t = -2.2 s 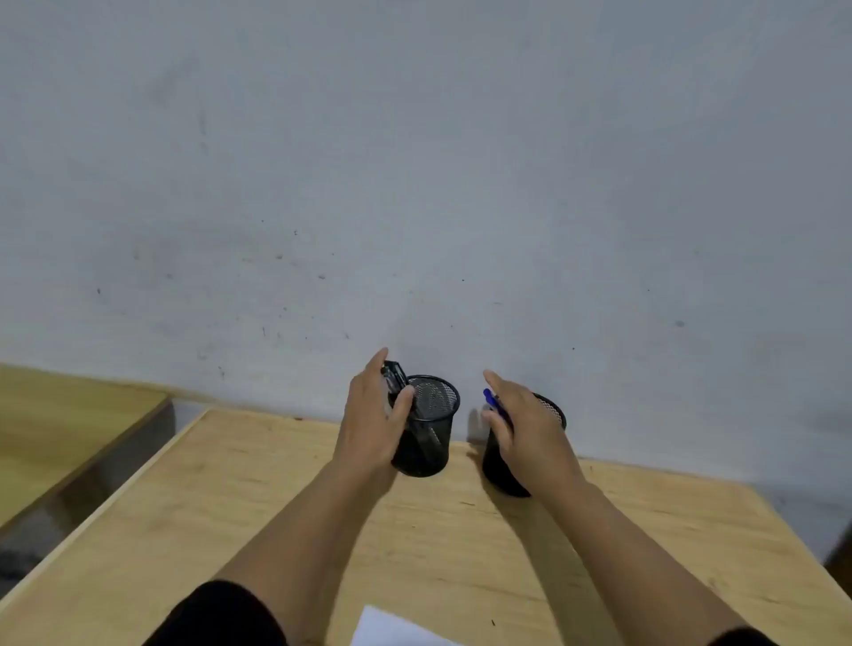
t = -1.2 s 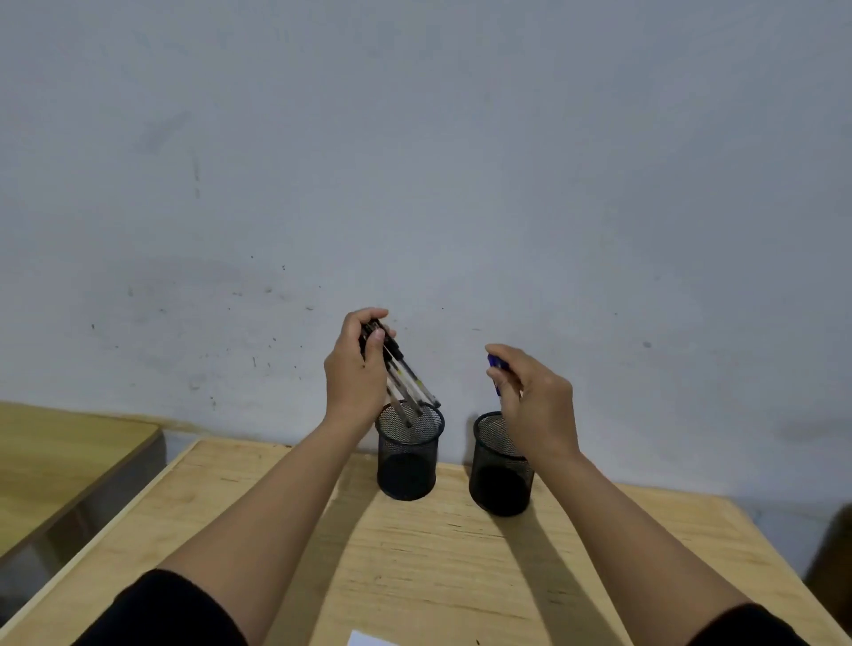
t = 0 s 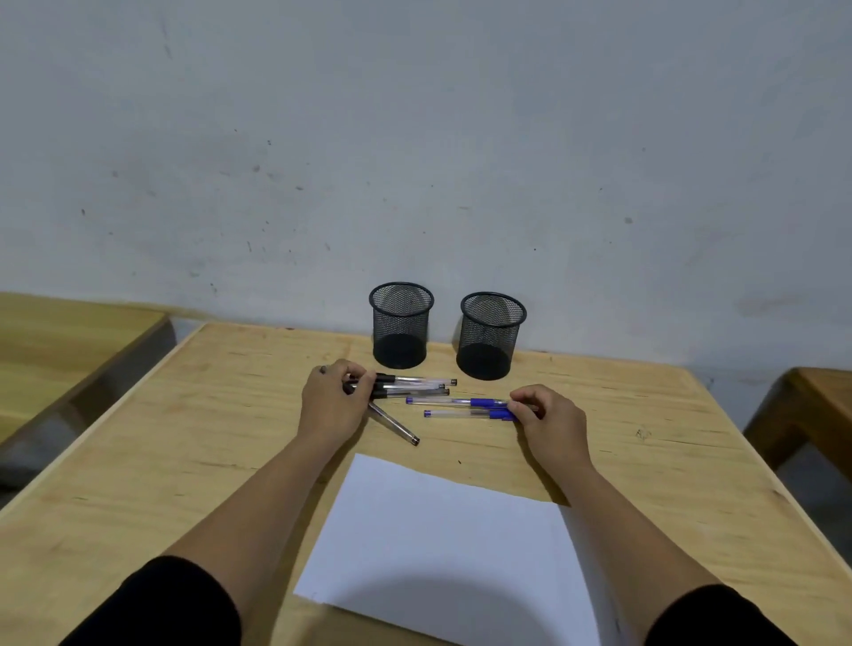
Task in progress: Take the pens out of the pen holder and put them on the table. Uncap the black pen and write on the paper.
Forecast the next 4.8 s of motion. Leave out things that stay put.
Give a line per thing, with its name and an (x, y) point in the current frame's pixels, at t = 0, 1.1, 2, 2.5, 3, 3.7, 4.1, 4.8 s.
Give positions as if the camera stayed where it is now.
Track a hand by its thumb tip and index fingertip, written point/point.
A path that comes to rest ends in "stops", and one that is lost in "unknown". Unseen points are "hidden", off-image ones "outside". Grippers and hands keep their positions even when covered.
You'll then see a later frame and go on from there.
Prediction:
black gel pen: (383, 416) (396, 389) (472, 413) (438, 461) (420, 566) (371, 591) (370, 598) (373, 590)
clear pen cap with black clip: hidden (336, 407) (334, 436) (326, 440) stops
left hand: (370, 370)/(367, 374) (353, 406)/(357, 400) (334, 428)/(342, 423) (335, 504)/(348, 479) (326, 592)/(334, 546) outside/(322, 589) outside/(325, 590) outside/(324, 588)
right hand: (514, 399)/(513, 392) (383, 391)/(385, 389) (428, 409)/(428, 416) (394, 462)/(388, 472) (367, 591)/(349, 594) outside outside outside

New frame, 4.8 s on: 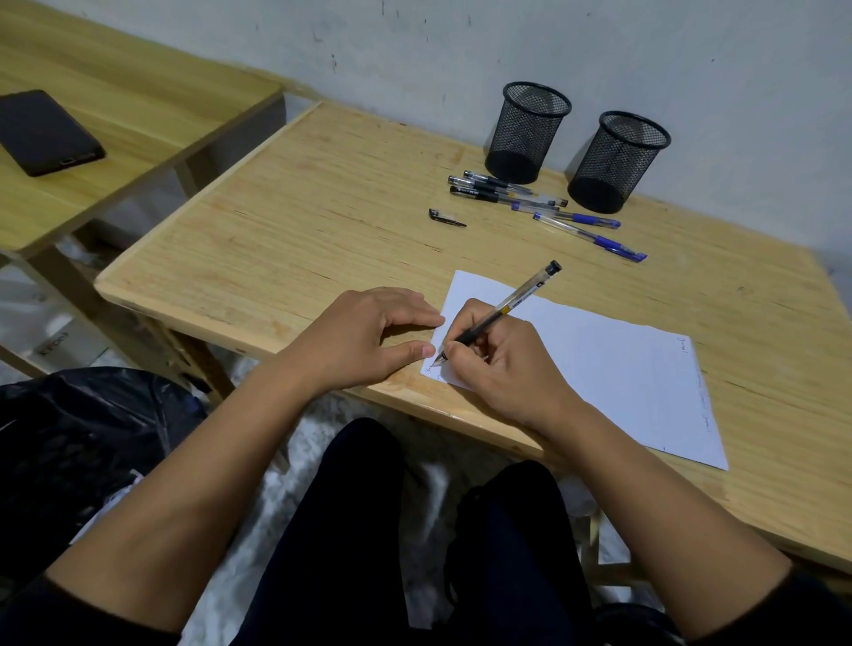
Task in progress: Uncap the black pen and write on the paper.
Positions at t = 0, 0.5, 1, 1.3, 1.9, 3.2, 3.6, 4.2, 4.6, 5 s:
black gel pen: (497, 314) (541, 291) (597, 266) (600, 260) (607, 232) (528, 243) (515, 243) (404, 222) (385, 232) (383, 234)
clear pen cap with black clip: (446, 218) (446, 218) (446, 221) (453, 223) (489, 215) hidden hidden hidden hidden hidden
left hand: (434, 349)/(443, 317) (428, 312)/(439, 291) (445, 228)/(450, 209) (448, 223)/(454, 217) (483, 218)/(499, 199) (517, 154)/(549, 132) (514, 152)/(531, 116) (337, 213)/(337, 202) (329, 210)/(333, 200) (332, 207)/(333, 196)
right hand: (447, 344)/(442, 351) (482, 300)/(479, 305) (540, 262)/(532, 260) (542, 253)/(533, 250) (562, 215)/(557, 226) (502, 227)/(502, 195) (500, 211)/(501, 201) (412, 191)/(440, 155) (387, 206)/(400, 187) (395, 202)/(403, 195)

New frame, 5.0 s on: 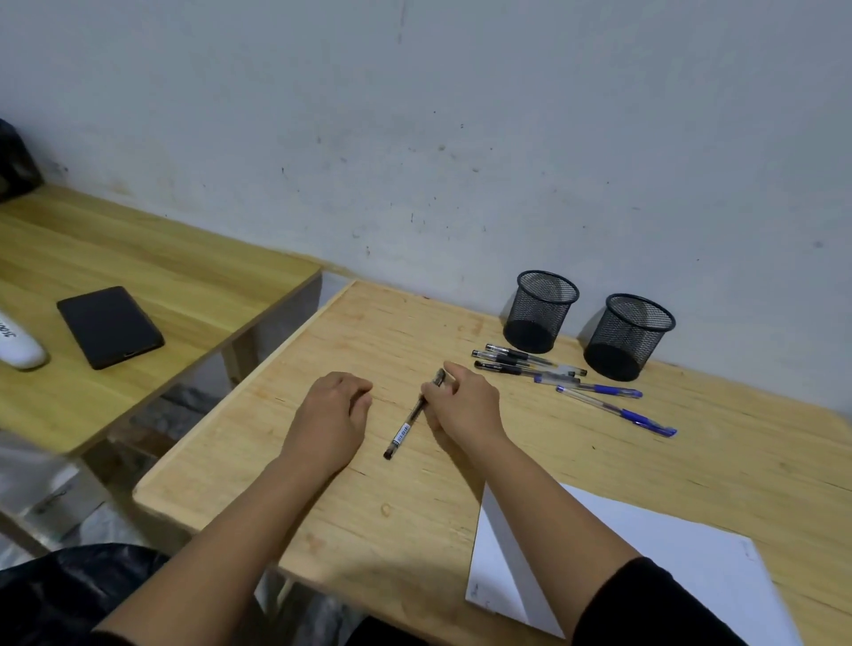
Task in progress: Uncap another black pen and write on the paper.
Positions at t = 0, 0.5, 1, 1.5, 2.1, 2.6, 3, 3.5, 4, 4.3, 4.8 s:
black gel pen: hidden (529, 372) (530, 373) (543, 351) (715, 419) (665, 462) (664, 478) (550, 502) (537, 517) stops
clear pen cap with black clip: hidden hidden hidden (495, 338) (485, 381) (545, 460) stops
left hand: (367, 391)/(367, 378) (483, 376)/(476, 363) (476, 409)/(489, 385) (478, 347)/(497, 341) (476, 391)/(488, 382) (538, 454)/(543, 456) (523, 456)/(529, 445) (478, 550)/(484, 523) stops
right hand: (426, 385)/(432, 373) (533, 368)/(531, 349) (535, 376)/(525, 359) (554, 351)/(553, 355) (658, 392)/(652, 403) (608, 442)/(599, 459) (596, 466)/(580, 465) (494, 542)/(490, 549) (480, 552)/(476, 562) stops

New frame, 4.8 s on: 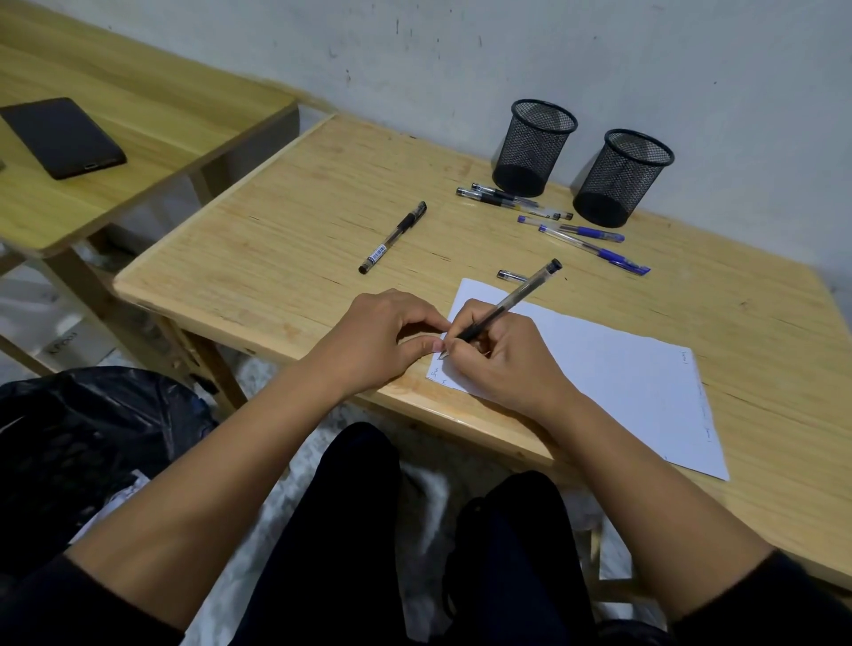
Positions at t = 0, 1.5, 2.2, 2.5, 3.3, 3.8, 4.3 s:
black gel pen: (501, 309) (668, 302) (662, 259) (651, 271) (577, 248) (624, 257) outside
clear pen cap with black clip: (515, 277) (527, 273) (576, 253) hidden hidden hidden hidden
left hand: (445, 342)/(450, 325) (535, 270)/(532, 270) (579, 254)/(594, 241) (564, 257)/(584, 253) (576, 168)/(593, 140) (549, 196)/(521, 172) outside/(824, 288)
right hand: (443, 339)/(440, 349) (612, 285)/(603, 292) (613, 246)/(618, 256) (596, 256)/(606, 261) (562, 225)/(561, 207) (626, 237)/(626, 233) outside

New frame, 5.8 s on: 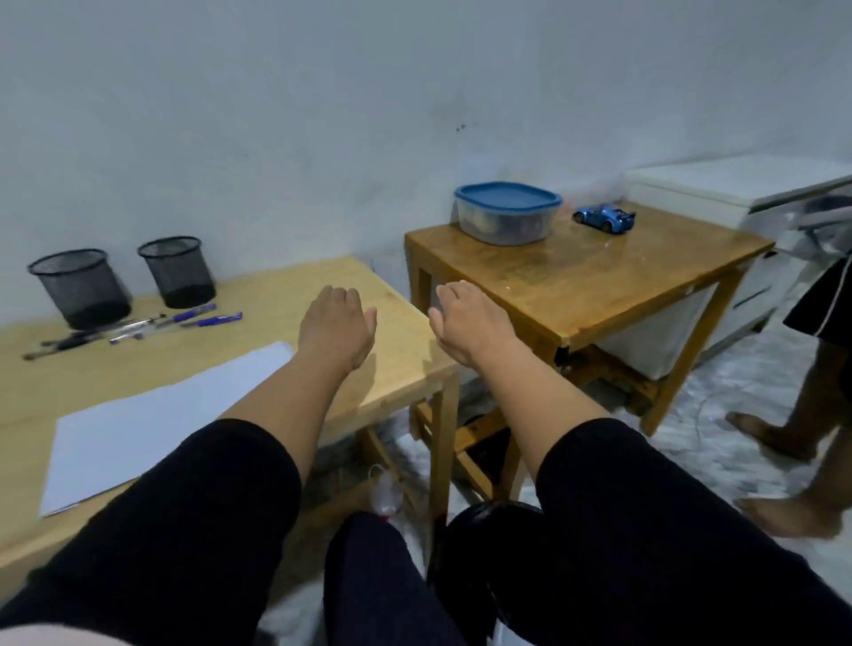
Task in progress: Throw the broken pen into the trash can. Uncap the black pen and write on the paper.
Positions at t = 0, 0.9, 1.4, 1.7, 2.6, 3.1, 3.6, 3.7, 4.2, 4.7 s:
black gel pen: hidden (88, 325) (82, 337) (64, 306) (215, 304) (188, 323) (111, 404) (110, 405) (104, 418) (106, 421)
clear pen cap with black clip: hidden hidden hidden (22, 324) (96, 365) (115, 380) stops
left hand: (371, 308)/(348, 305) (50, 342)/(39, 337) (43, 342)/(47, 341) (6, 336)/(22, 323) (91, 362)/(98, 360) (81, 383)/(88, 374) (52, 470)/(50, 450) stops
right hand: (431, 304)/(441, 293) (111, 324)/(109, 312) (85, 331)/(87, 330) (69, 301)/(74, 303) (193, 306)/(196, 308) (157, 340)/(157, 336) (70, 441)/(72, 444) (69, 446)/(69, 449) (67, 458)/(68, 471) (66, 460)/(74, 471)

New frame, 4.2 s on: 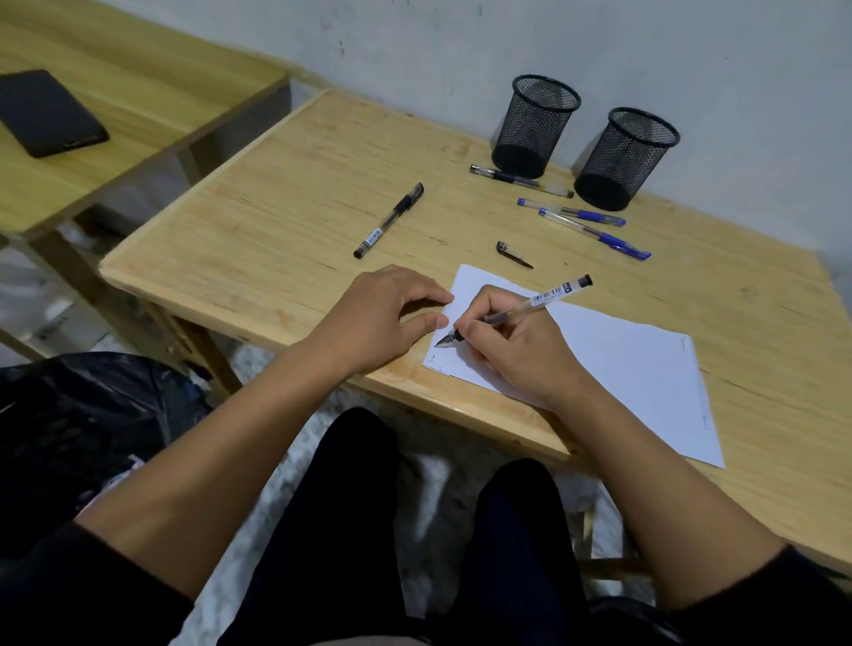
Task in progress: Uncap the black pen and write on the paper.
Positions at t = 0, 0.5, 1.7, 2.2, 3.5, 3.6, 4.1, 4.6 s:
black gel pen: (514, 312) (513, 316) (519, 312) (630, 288) (647, 250) (645, 254) (543, 256) (458, 238)
clear pen cap with black clip: (513, 256) (513, 256) (513, 256) (513, 256) (563, 245) (561, 251) hidden hidden
left hand: (445, 318)/(450, 294) (446, 319)/(452, 293) (446, 317)/(451, 292) (512, 252)/(518, 230) (549, 242)/(566, 242) (545, 247)/(564, 247) (538, 166)/(568, 153) (401, 170)/(399, 153)
right hand: (465, 323)/(459, 336) (463, 325)/(461, 338) (468, 321)/(466, 333) (572, 268)/(568, 274) (593, 235)/(604, 251) (585, 238)/(596, 255) (550, 264)/(564, 247) (465, 212)/(479, 177)

